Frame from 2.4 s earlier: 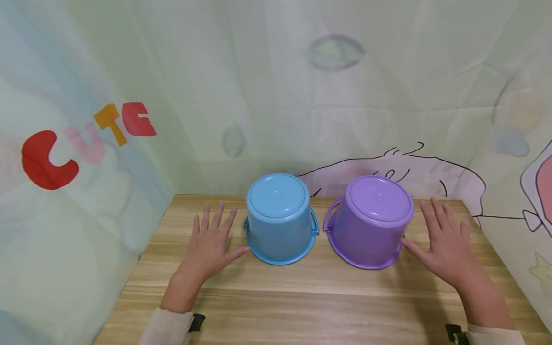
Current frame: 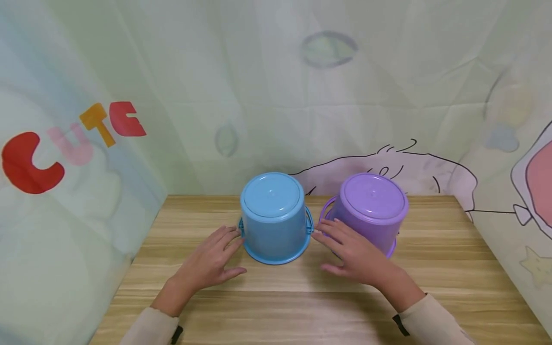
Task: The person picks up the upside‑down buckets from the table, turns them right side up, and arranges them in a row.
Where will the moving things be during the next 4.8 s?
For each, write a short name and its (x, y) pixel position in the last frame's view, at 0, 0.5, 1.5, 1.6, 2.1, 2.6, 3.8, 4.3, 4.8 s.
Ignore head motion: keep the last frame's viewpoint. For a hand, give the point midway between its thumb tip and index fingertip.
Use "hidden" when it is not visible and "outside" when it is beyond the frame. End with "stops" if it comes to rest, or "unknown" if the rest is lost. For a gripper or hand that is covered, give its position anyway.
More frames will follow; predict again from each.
right hand: (306, 250) (299, 256) (292, 259) (292, 258) (291, 258) (290, 257) (289, 252) stops

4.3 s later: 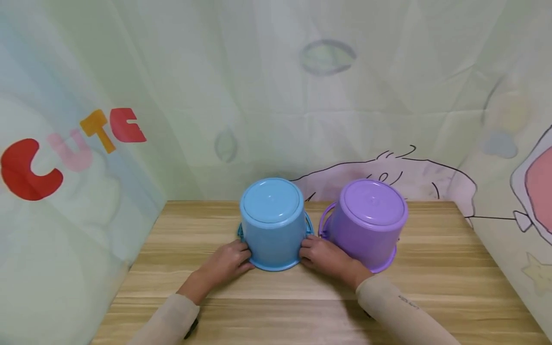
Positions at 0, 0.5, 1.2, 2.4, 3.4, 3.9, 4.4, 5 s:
blue plastic bucket: (273, 223) (272, 222) (275, 223) (276, 220) (279, 208) (278, 206) (279, 212) (279, 221)
left hand: (242, 263) (239, 260) (239, 264) (235, 258) (238, 240) (238, 229) (239, 221) (238, 214)
right hand: (291, 257) (290, 256) (296, 258) (302, 251) (302, 235) (305, 229) (307, 219) (303, 212)

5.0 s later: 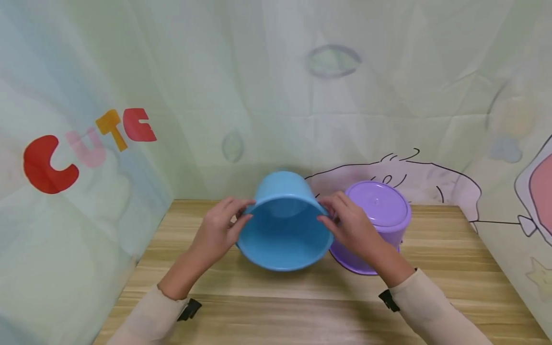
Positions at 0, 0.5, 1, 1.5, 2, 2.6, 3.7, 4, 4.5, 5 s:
blue plastic bucket: (284, 219) (281, 225) (282, 226) (282, 227) (280, 228) stops
left hand: (244, 211) (244, 202) (245, 194) (246, 193) (245, 193) (245, 192) (235, 207) (234, 215) (233, 216) (232, 211)
right hand: (307, 212) (303, 202) (301, 193) (298, 191) (295, 192) (294, 192) (303, 206) (302, 214) (303, 215) (301, 209)

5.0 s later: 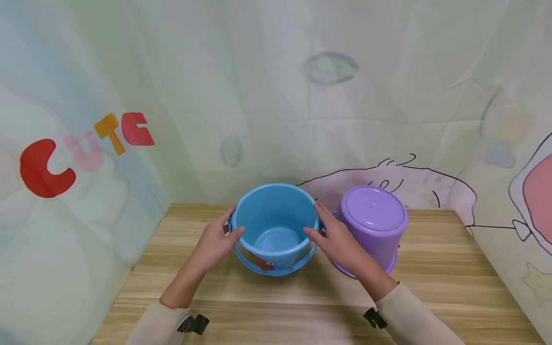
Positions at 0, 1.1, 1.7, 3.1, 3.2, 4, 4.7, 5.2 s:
blue plastic bucket: (275, 229) (274, 211) stops
left hand: (230, 215) (231, 196) (230, 192) (242, 185) (246, 187) (290, 216) (320, 250) (325, 263)
right hand: (299, 213) (295, 193) unknown

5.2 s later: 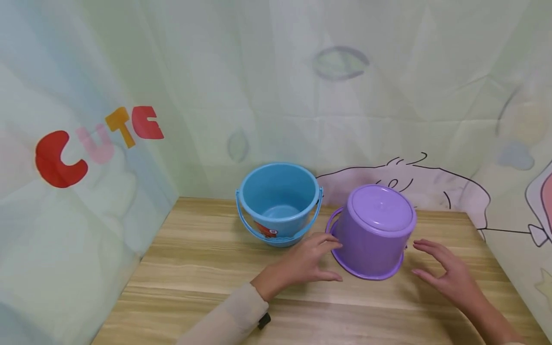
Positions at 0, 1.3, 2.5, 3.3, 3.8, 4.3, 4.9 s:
purple plastic bucket: (374, 232) (374, 232) (374, 232) (380, 233) (379, 229) (377, 224) (380, 213)
left hand: (330, 261) (327, 266) (327, 261) (327, 262) (327, 258) (326, 251) (331, 243)
right hand: (401, 257) (387, 268) (382, 266) (394, 270) (397, 267) (398, 265) (406, 250)

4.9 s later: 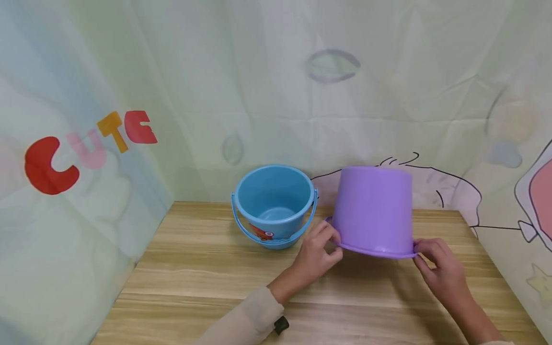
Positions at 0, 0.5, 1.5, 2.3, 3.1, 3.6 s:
purple plastic bucket: (373, 213) (376, 199) (375, 208) (374, 219) (373, 225) (372, 226)
left hand: (327, 244) (329, 234) (326, 214) (325, 202) (325, 194) (325, 192)
right hand: (400, 249) (409, 240) (412, 220) (408, 205) (398, 195) (391, 194)

